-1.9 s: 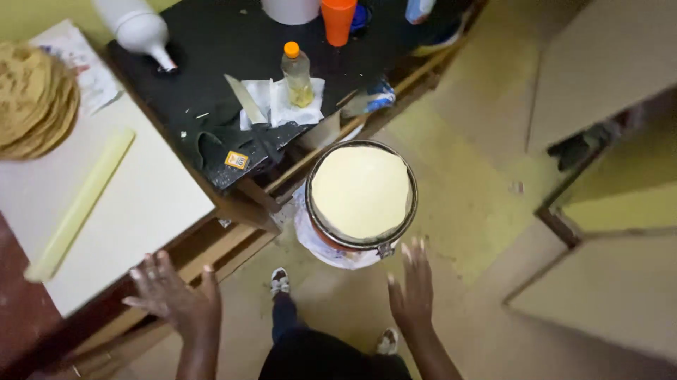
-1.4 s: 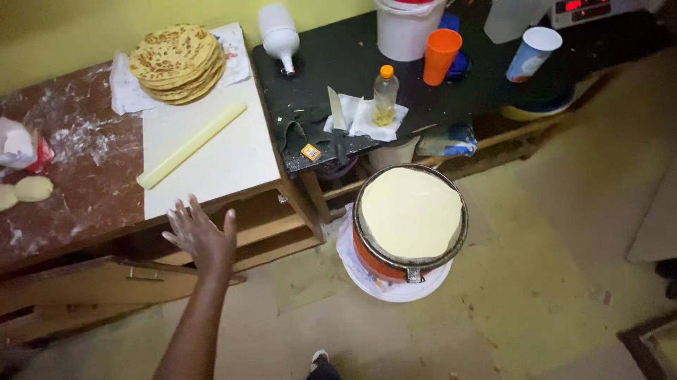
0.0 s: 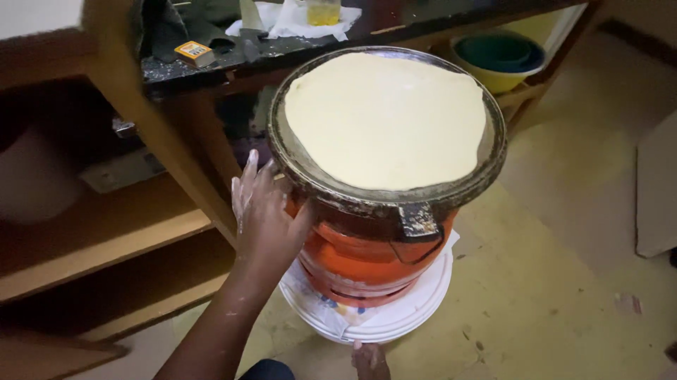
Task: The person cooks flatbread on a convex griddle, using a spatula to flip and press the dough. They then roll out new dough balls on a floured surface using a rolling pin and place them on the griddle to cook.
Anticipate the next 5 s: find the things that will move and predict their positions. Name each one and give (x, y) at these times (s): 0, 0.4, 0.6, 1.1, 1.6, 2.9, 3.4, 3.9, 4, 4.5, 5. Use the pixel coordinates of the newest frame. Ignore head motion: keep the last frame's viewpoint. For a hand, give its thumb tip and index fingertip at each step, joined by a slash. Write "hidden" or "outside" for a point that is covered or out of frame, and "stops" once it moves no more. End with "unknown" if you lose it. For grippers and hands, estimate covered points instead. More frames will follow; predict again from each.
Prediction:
large pale uncooked flatbread: (385, 120) (385, 120) (385, 120) (385, 120) (385, 120) (385, 120) (385, 120) (385, 120) (385, 120) (407, 107) (402, 62)
left hand: (315, 200)/(303, 172) (343, 205)/(330, 164) (344, 206)/(325, 163) (348, 207)/(330, 166) (345, 209)/(326, 164) (342, 213)/(325, 174) (284, 283)/(229, 223) outside/(236, 302) outside/(259, 264) (402, 139)/(369, 80) (384, 161)/(336, 91)

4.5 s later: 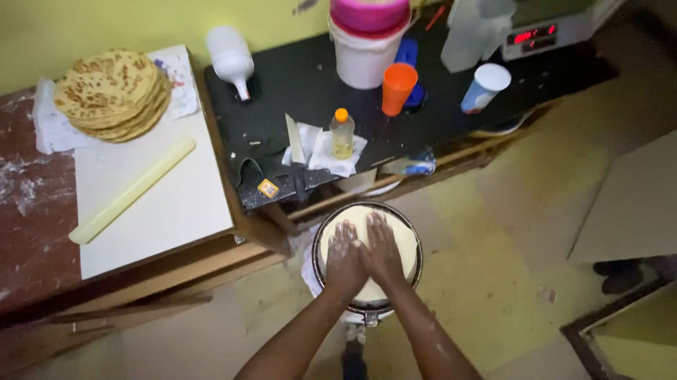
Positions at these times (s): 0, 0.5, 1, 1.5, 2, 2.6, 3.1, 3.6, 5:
pale yellow rolling pin: (133, 191) (133, 191) (133, 191) (133, 191) (122, 182) (74, 152) stops
large pale uncooked flatbread: (368, 251) (367, 236) (360, 245) hidden hidden hidden hidden (307, 239) (307, 239)
left hand: (367, 257)/(354, 227) (355, 276)/(337, 240) (190, 326)/(133, 308) (54, 315)/outside outside outside outside outside outside
right hand: (356, 243)/(368, 217) (354, 258)/(361, 225) (331, 248)/(345, 224) (185, 204)/(161, 181) (143, 192)/(146, 171) outside outside outside/(3, 193) outside

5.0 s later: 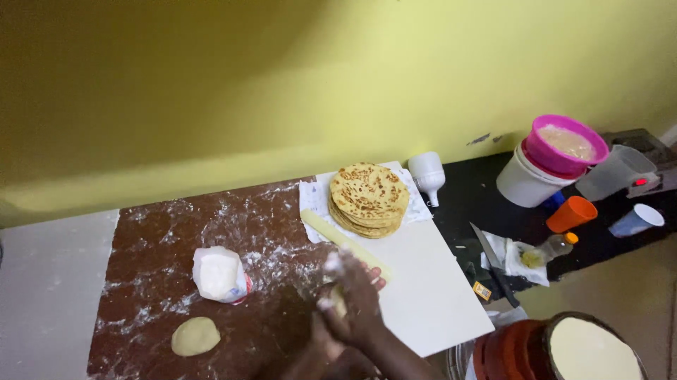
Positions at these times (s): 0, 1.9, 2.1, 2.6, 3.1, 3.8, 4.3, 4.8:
pale yellow rolling pin: (346, 245) (346, 245) (346, 245) (341, 247) (345, 326) (343, 289) (349, 301) (343, 279)
piece of raw dough: (336, 303) hidden (334, 323) (321, 323) (334, 316) (332, 286) (332, 293) (332, 277)
left hand: (322, 277)/(339, 272) (330, 282)/(355, 267) (322, 291)/(340, 287) (324, 315)/(310, 307) (316, 317)/(302, 292) (313, 283)/(302, 263) (311, 301)/(297, 274) (320, 288)/(304, 261)
right hand: (323, 306)/(322, 272) (327, 321)/(323, 291) (331, 313)/(326, 290) (360, 276)/(367, 256) (379, 334)/(374, 317) (367, 304)/(365, 285) (360, 318)/(374, 287) (368, 294)/(380, 271)

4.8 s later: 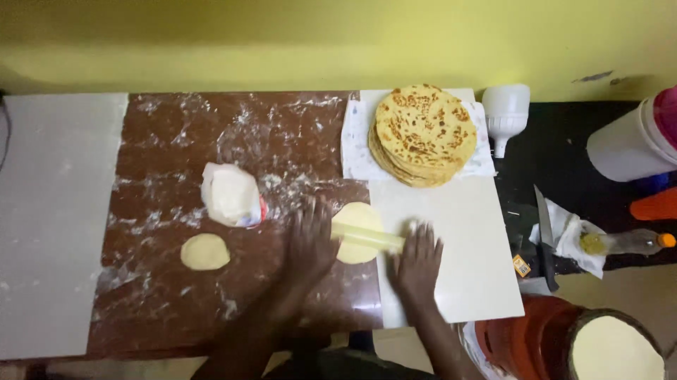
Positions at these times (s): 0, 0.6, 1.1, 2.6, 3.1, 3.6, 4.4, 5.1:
pale yellow rolling pin: (367, 237) (393, 259) (405, 263) (382, 263) (388, 254) (377, 319) (413, 292) (406, 272)
piece of raw dough: (355, 232) (356, 254) (287, 230) (367, 280) (369, 280) (368, 280) (389, 256) (373, 228)
left hand: (339, 241)/(326, 208) (348, 263)/(331, 249) (309, 229)/(296, 216) (352, 235)/(331, 210) (342, 213)/(327, 193) (352, 329)/(334, 305) (345, 257)/(354, 261) (256, 223)/(252, 215)
right hand: (391, 257)/(412, 235) (402, 304)/(415, 283) (414, 305)/(409, 298) (409, 258)/(423, 225) (411, 232)/(427, 205) (419, 329)/(412, 309) (444, 303)/(426, 322) (432, 281)/(400, 290)

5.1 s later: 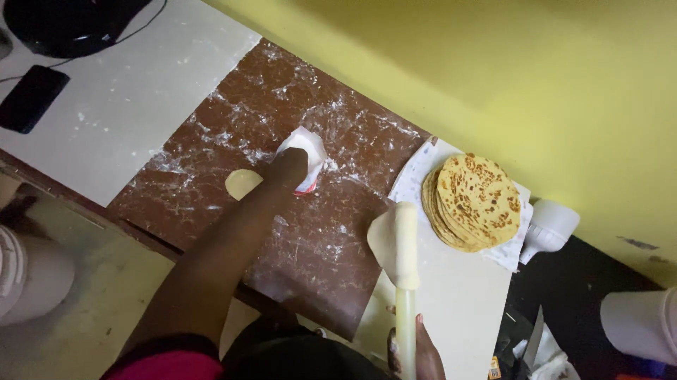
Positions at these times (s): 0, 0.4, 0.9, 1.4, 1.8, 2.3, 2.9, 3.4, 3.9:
pale yellow rolling pin: (406, 292) (415, 302) (379, 265) (416, 291) (423, 293) (372, 296) (373, 299) (398, 274) (387, 310)
piece of raw dough: (396, 243) (410, 252) (368, 231) (348, 221) (374, 291) (364, 290) (369, 286) stops
left hand: (308, 179)/(306, 171) (325, 211)/(324, 198) (339, 233)/(349, 240) (354, 228)/(352, 225) (376, 300)/(372, 285) (344, 302)/(336, 263) (345, 283)/(356, 254) (386, 251)/(381, 209) (343, 281)/(334, 287)
right hand: (424, 314)/(389, 307) (428, 324)/(397, 313) (390, 300)/(401, 283) (408, 331)/(409, 323) (414, 332)/(412, 327) (388, 339)/(401, 318) (382, 336)/(401, 315) (413, 289)/(441, 268) (393, 361)/(400, 345)

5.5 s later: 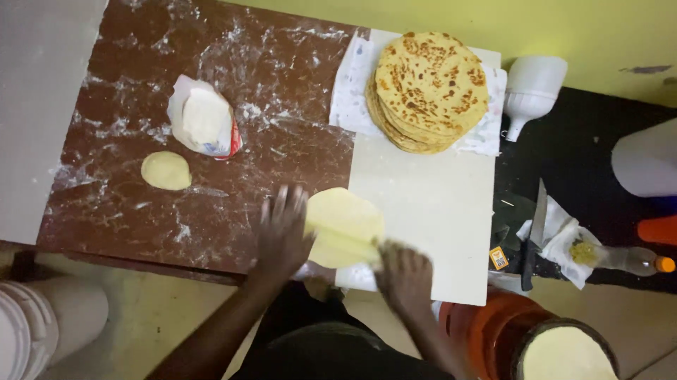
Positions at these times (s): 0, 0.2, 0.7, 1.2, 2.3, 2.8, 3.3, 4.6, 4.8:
pale yellow rolling pin: (345, 244) (357, 208) (361, 183) (358, 221) (355, 254) (373, 273) (388, 280) (416, 267) (392, 238)
piece of raw dough: (343, 227) (339, 215) (338, 216) (348, 209) (349, 233) (368, 226) (390, 234) (418, 222) (391, 206)
left hand: (316, 232)/(304, 193) (331, 176)/(316, 142) (330, 130)/(306, 97) (323, 231)/(313, 198) (339, 255)/(350, 239) (197, 140)/(202, 123) (246, 117)/(257, 126) (326, 221)/(329, 185) (291, 195)/(290, 177)
right hand: (375, 267)/(381, 240) (385, 218)/(407, 190) (391, 159)/(421, 127) (383, 239)/(406, 209) (351, 301)/(367, 290) (383, 303)/(353, 286) (400, 309)/(370, 290) (424, 291)/(399, 279) (389, 269)/(404, 255)

